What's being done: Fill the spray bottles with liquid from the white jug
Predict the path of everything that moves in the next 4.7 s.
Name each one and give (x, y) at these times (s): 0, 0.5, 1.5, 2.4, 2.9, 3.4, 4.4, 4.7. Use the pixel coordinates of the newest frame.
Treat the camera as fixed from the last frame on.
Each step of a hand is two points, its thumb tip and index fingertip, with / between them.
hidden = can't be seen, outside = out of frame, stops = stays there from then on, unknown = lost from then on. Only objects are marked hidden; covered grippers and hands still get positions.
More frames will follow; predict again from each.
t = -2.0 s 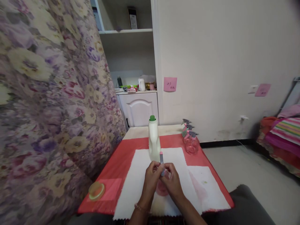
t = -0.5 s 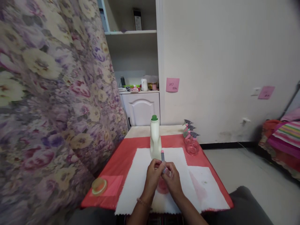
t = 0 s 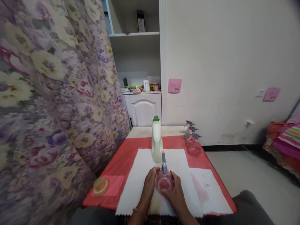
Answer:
pink spray bottle with grey trigger head: (164, 179) (165, 177) (166, 175) (168, 171) (198, 157) (200, 155) stops
left hand: (156, 167)/(161, 169) (158, 179)/(160, 176) (158, 182)/(161, 178) (157, 185)/(159, 176) (159, 185)/(159, 177) stops

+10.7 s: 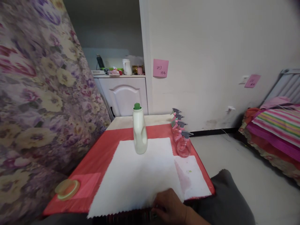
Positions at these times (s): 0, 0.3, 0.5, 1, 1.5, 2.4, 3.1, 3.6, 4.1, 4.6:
right hand: (154, 212)/(155, 210) (154, 216)/(156, 213) (154, 216)/(155, 213) (153, 211)/(154, 212) (152, 207)/(152, 208) (163, 204)/(161, 224) (164, 202)/(159, 213) (167, 198)/(161, 211) (166, 199)/(160, 214) (165, 199)/(158, 213)

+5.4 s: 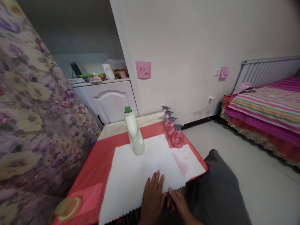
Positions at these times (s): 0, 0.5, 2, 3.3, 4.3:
left hand: (160, 191)/(164, 176) (160, 191)/(164, 176) (142, 184)/(135, 173) (131, 184)/(122, 175) (130, 183)/(122, 174)
right hand: (169, 188)/(164, 204) (169, 188)/(165, 204) (156, 217)/(158, 222) (148, 187)/(149, 172) (148, 186)/(149, 171)

